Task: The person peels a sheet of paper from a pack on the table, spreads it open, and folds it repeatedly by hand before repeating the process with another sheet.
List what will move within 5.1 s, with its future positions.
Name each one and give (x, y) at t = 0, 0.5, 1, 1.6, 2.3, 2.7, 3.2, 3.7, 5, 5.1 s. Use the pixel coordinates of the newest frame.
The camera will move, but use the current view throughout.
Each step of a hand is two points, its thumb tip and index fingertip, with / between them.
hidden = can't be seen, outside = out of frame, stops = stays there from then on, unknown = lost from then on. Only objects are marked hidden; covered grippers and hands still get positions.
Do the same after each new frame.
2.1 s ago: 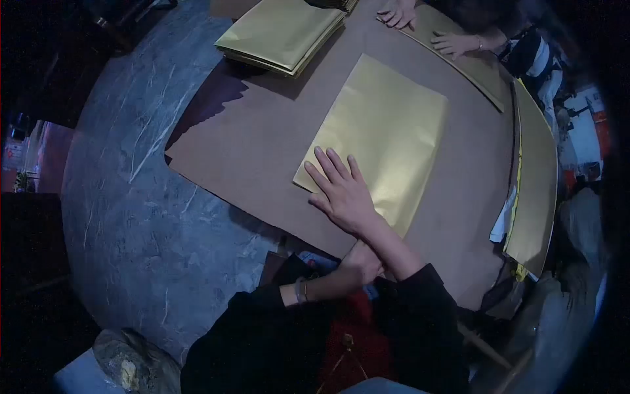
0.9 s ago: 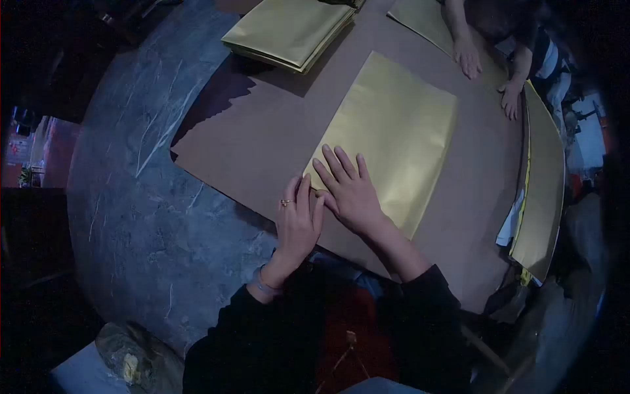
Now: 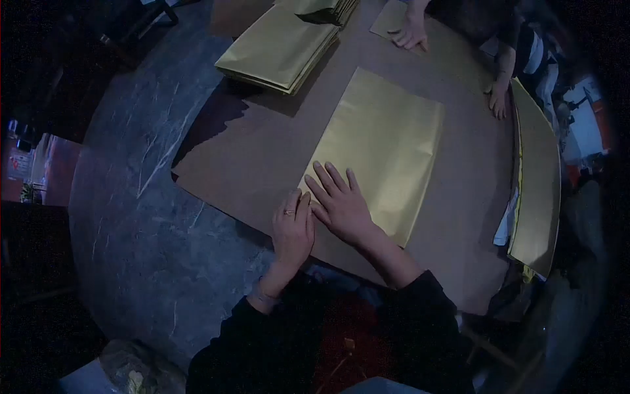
left hand: (309, 212)/(306, 194) (309, 211)/(306, 195) (310, 209)/(306, 196) (310, 210)/(305, 197) (325, 206)/(308, 198) stops
right hand: (312, 206)/(310, 177) (328, 199)/(326, 169) (430, 155)/(437, 139) (429, 155)/(434, 141) (433, 149)/(438, 134) (439, 133)/(443, 118) (441, 113)/(452, 100) (439, 130)/(457, 116) (423, 198)/(443, 177) (421, 204)/(442, 182)

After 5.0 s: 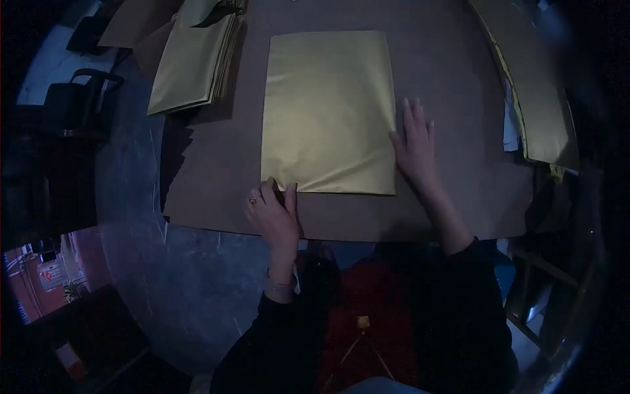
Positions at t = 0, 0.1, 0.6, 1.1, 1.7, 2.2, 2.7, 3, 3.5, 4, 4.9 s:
gold paper sheet: (329, 108) (329, 108) (329, 108) (329, 108) (329, 108) (329, 108) (329, 108) (329, 108) (326, 107) (333, 129) (354, 125)
left hand: (293, 186)/(271, 180) (292, 185)/(270, 181) (292, 186)/(270, 182) (291, 185)/(270, 181) (332, 186)/(325, 173) (376, 190)/(341, 161) (283, 184)/(238, 174) (324, 207)/(329, 190) (324, 204)/(333, 185) (339, 219)/(350, 199) (295, 82)/(241, 47)
right hand: (396, 132)/(408, 100) (396, 139)/(408, 106) (396, 164)/(412, 129) (398, 181)/(416, 142) (398, 188)/(417, 149) (390, 190)/(406, 153) (392, 187)/(408, 154) (397, 187)/(405, 153) (387, 136)/(378, 108) (411, 139)/(390, 113) (418, 155)/(410, 160)

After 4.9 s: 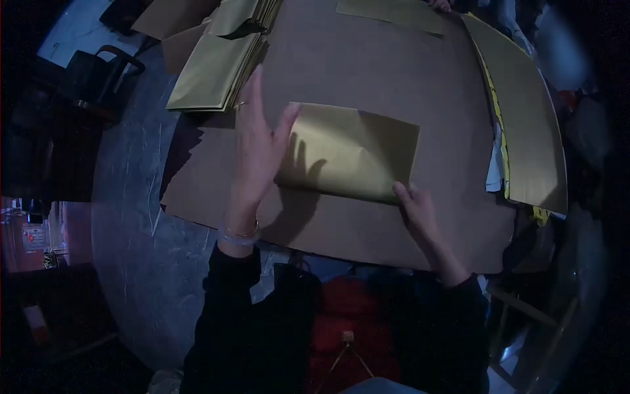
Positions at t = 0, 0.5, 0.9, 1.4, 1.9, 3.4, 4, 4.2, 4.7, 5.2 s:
left hand: (297, 107)/(260, 70) (286, 174)/(267, 162) (285, 180)/(272, 169) (284, 179)/(278, 171) (300, 173)/(293, 157) (368, 145)/(357, 120) (346, 137)/(333, 114) (332, 136)/(318, 114) (325, 133)/(308, 113) (340, 148)/(329, 122)
right hand: (398, 185)/(392, 190) (394, 172)/(410, 151) (396, 164)/(411, 140) (396, 167)/(399, 146) (396, 167)/(398, 143) (383, 140)/(390, 120) (383, 142)/(391, 122) (385, 142)/(393, 122) (387, 142)/(397, 123) (387, 142)/(398, 123)

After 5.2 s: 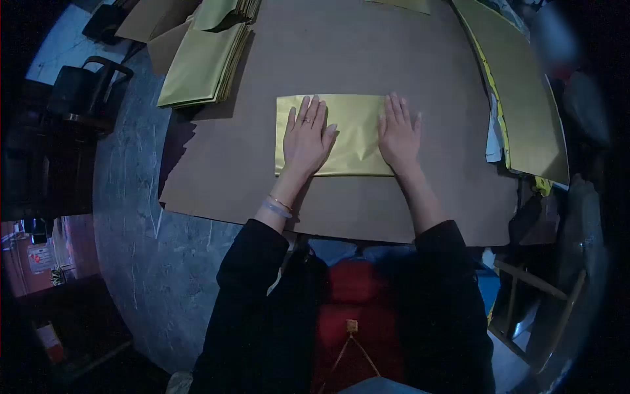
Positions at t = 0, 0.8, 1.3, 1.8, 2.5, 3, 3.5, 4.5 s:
gold paper sheet: (339, 134) (339, 134) (336, 134) (333, 134) (338, 135) (337, 134) (337, 135) (195, 45)
left hand: (334, 127)/(321, 102) (325, 124)/(319, 105) (319, 122)/(314, 106) (382, 142)/(375, 117) (312, 144)/(285, 120) (275, 145)/(249, 130) (331, 181)/(327, 173) (158, 57)/(158, 56)
right hand: (382, 118)/(391, 98) (346, 137)/(352, 115) (380, 132)/(389, 111) (388, 130)/(394, 109) (390, 131)/(396, 109) unknown

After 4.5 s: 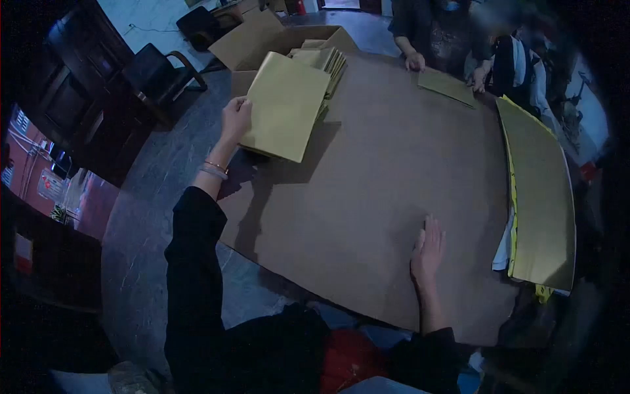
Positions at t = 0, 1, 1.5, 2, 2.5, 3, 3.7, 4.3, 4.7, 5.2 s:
gold paper sheet: (283, 106) (273, 123) (277, 118) stops
gold paper sheet: (539, 192) (539, 192) (539, 192) (539, 192) (539, 192) (540, 211) stops
left hand: (248, 99)/(247, 98) (250, 118)/(245, 101) (502, 237)/(518, 235) (511, 269)/(524, 263) (513, 263)/(526, 262) (514, 263)/(523, 262) (526, 252)/(525, 246) (524, 261)/(524, 261) (520, 262)/(518, 262) (526, 254)/(521, 252)
right hand: (423, 231)/(430, 217) (416, 235)/(424, 222) (419, 235)/(427, 224) (494, 287)/(499, 279) (528, 286)/(530, 283) (513, 281)/(524, 274) (514, 279)/(518, 272) (516, 275)/(520, 272) (516, 276)/(520, 272) (518, 280)/(525, 272)

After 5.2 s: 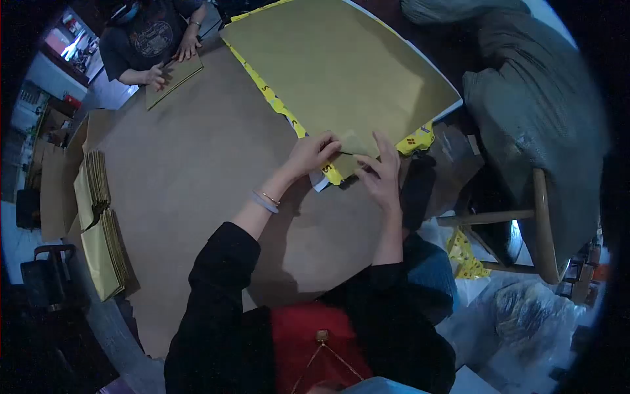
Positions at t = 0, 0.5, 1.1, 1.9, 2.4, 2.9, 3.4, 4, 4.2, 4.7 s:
gold paper sheet: (340, 74) (338, 71) (341, 69) (355, 76) (355, 75) (356, 76) (341, 70) (324, 66) (335, 72) (347, 73)
left hand: (339, 144)/(335, 145) (337, 152)/(335, 151) (338, 155)/(337, 156) (334, 145)/(331, 129) (335, 144)/(332, 134) (336, 147)/(337, 136) (336, 148)/(338, 139) (336, 145)/(337, 141) (338, 144)/(340, 138) (341, 157)/(344, 148)
right hand: (358, 171)/(359, 157) (352, 150)/(357, 150) (362, 152)/(369, 142) (356, 174)/(356, 166) (353, 166)/(357, 161) (355, 166)/(360, 157) (356, 169)/(357, 163) (357, 158)/(361, 158) (356, 153)/(359, 152) (352, 151)/(355, 147)

